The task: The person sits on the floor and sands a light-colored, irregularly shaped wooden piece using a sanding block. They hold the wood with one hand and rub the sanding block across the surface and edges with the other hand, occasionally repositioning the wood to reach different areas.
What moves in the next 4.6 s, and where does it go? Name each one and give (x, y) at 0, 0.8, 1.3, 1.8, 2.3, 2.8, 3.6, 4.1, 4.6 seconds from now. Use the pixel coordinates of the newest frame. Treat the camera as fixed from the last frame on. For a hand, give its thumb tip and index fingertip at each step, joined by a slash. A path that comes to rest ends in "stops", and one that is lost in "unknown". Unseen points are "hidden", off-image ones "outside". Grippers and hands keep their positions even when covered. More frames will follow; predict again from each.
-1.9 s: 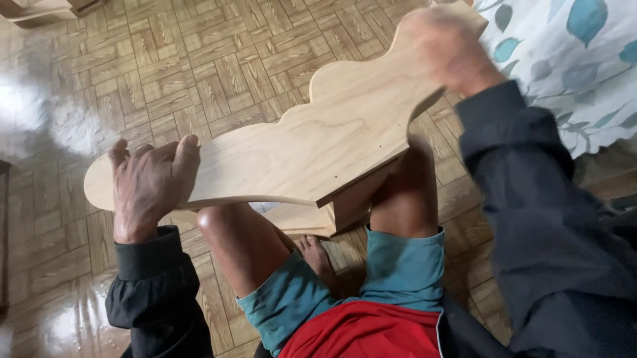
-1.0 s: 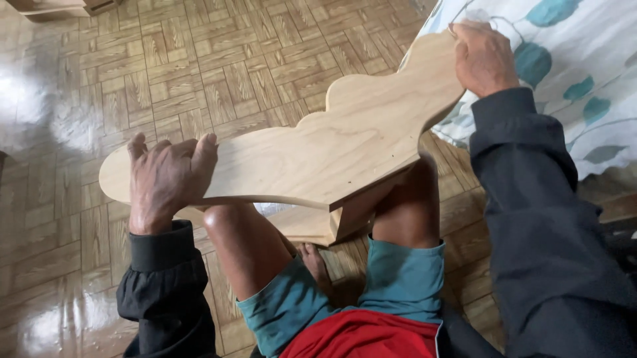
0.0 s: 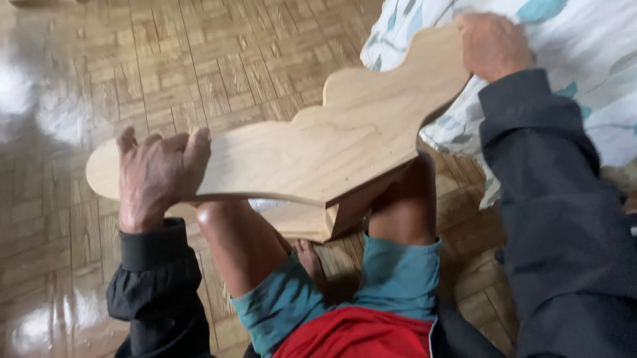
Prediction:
right hand: (468, 27)/(453, 17) (423, 41)/(404, 30) (391, 71)/(380, 61) (367, 68)/(358, 62) (368, 71)/(358, 65) (331, 77)/(321, 76) (436, 79)/(423, 60) (380, 190)/(361, 152) (345, 202)/(320, 181)

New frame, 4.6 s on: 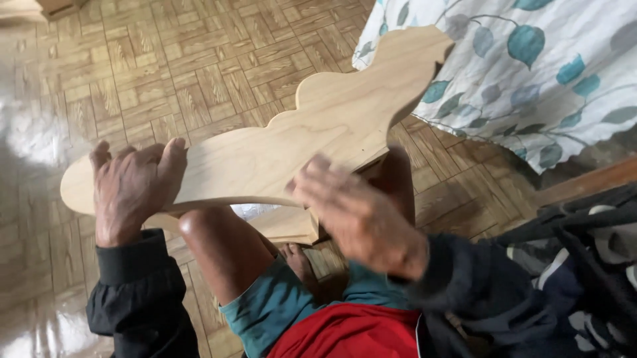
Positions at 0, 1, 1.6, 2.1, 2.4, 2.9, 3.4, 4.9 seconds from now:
reddish-brown sanding block: (310, 175) (369, 128) (331, 159) (322, 175) (297, 186) (255, 203) (355, 175) (276, 214)
left hand: (176, 143)/(170, 182) (177, 142)/(167, 173) (177, 142)/(170, 168) (156, 151)/(143, 150) (127, 149)/(105, 150) (128, 139)/(110, 150) (129, 142)/(110, 151) (98, 134)/(105, 154)
right hand: (325, 206)/(299, 187) (365, 163)/(360, 127) (344, 187)/(320, 156) (342, 197)/(305, 179) (263, 213)/(228, 199) (303, 211)/(246, 203) (385, 196)/(342, 181) (296, 231)/(259, 217)

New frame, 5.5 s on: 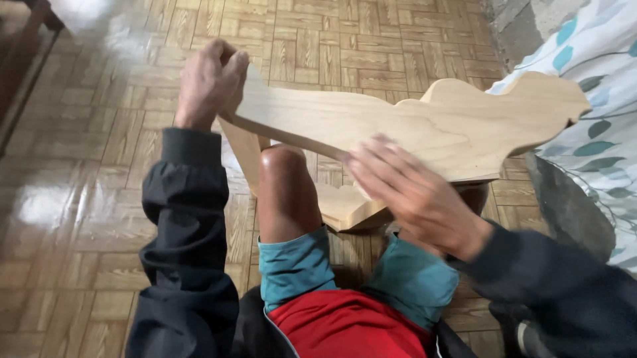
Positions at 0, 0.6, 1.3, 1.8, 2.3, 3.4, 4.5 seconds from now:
reddish-brown sanding block: (364, 159) (244, 110) (198, 99) (400, 168) (381, 155) (511, 153) (403, 145)
left hand: (243, 53)/(239, 64) (203, 43)/(238, 58) (155, 57)/(223, 50) (217, 77)/(233, 63) (245, 100)/(227, 70) (402, 206)/(392, 159) (274, 58)/(263, 58)
right hand: (381, 182)/(346, 163) (256, 136)/(229, 119) (198, 115)/(182, 100) (417, 191)/(383, 167) (400, 199)/(360, 159) (520, 171)/(508, 144) (417, 184)/(391, 147)

